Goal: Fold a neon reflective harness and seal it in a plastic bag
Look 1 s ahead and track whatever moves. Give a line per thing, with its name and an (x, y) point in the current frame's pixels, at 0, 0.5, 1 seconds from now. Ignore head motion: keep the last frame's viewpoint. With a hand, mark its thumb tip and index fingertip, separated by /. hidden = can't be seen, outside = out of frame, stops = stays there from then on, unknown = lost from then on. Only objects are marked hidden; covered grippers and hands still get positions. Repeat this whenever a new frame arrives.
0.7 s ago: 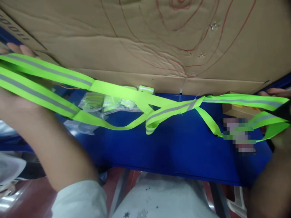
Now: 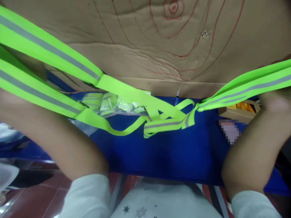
neon reflective harness with black buckles: hidden (161, 117) (155, 121)

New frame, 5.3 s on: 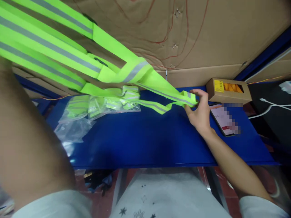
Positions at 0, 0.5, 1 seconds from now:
neon reflective harness with black buckles: (127, 73) (115, 78) (117, 96)
right hand: (186, 106)/(190, 94) (181, 112)/(183, 96) (184, 111)/(187, 109)

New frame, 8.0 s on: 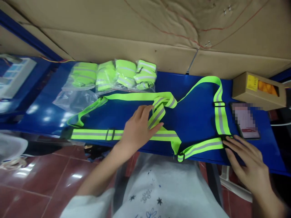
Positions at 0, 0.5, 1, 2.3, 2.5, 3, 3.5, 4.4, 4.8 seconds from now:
neon reflective harness with black buckles: (159, 112) (157, 107) (152, 109) (161, 110) (163, 113) (165, 113) (166, 112) (164, 110) (167, 110)
left hand: (158, 121)/(152, 108) (158, 110)/(151, 103) (151, 95)/(146, 92) (168, 128)/(172, 117) (166, 117)/(163, 110) (162, 106)/(160, 107) (163, 110)/(163, 102) (164, 104)/(166, 98) (167, 108)/(169, 90)
right hand: (227, 151)/(222, 143) (184, 126)/(177, 122) (175, 146)/(169, 141) (171, 109)/(164, 114) (165, 113)/(165, 115) (174, 110)/(167, 103) (176, 109)/(172, 106) (189, 104)/(182, 102) (170, 110)/(173, 114)

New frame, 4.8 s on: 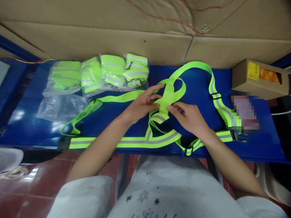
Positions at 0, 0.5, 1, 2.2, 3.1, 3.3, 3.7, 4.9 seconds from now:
neon reflective harness with black buckles: (164, 109) (168, 110) (170, 112) (171, 114) (175, 114) (177, 113) (180, 106) (170, 107)
left hand: (163, 107)/(164, 86) (165, 116)/(163, 115) (160, 135)/(159, 133) (160, 140)/(160, 138) (161, 132)/(162, 120) (155, 116)/(159, 105) (146, 96)/(147, 84) (112, 89)/(117, 87)
right hand: (167, 109)/(171, 113) (170, 106)/(178, 111) (172, 104)/(177, 107) (193, 84)/(173, 95) (182, 91)/(179, 93) (179, 96)/(182, 87) (179, 101)/(180, 87) (179, 106)/(177, 96)

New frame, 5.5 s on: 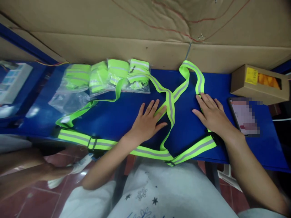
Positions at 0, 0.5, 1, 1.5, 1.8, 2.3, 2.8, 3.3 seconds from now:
neon reflective harness with black buckles: (170, 104) (170, 98) (171, 97) (169, 95) (171, 96) (160, 94) (168, 95) (165, 96)
left hand: (165, 122)/(166, 107) (161, 116)/(165, 106) (167, 144)/(169, 133) (153, 131)/(158, 122) (143, 80)/(141, 66) (132, 49)/(134, 54) (139, 59)/(141, 50) (96, 93)/(97, 86)
right hand: (194, 112)/(195, 96) (198, 105)/(199, 89) (174, 128)/(166, 116) (183, 91)/(171, 86) (185, 75)/(182, 64) (202, 64)/(201, 63) (205, 61)/(206, 61) (205, 68)/(204, 70)

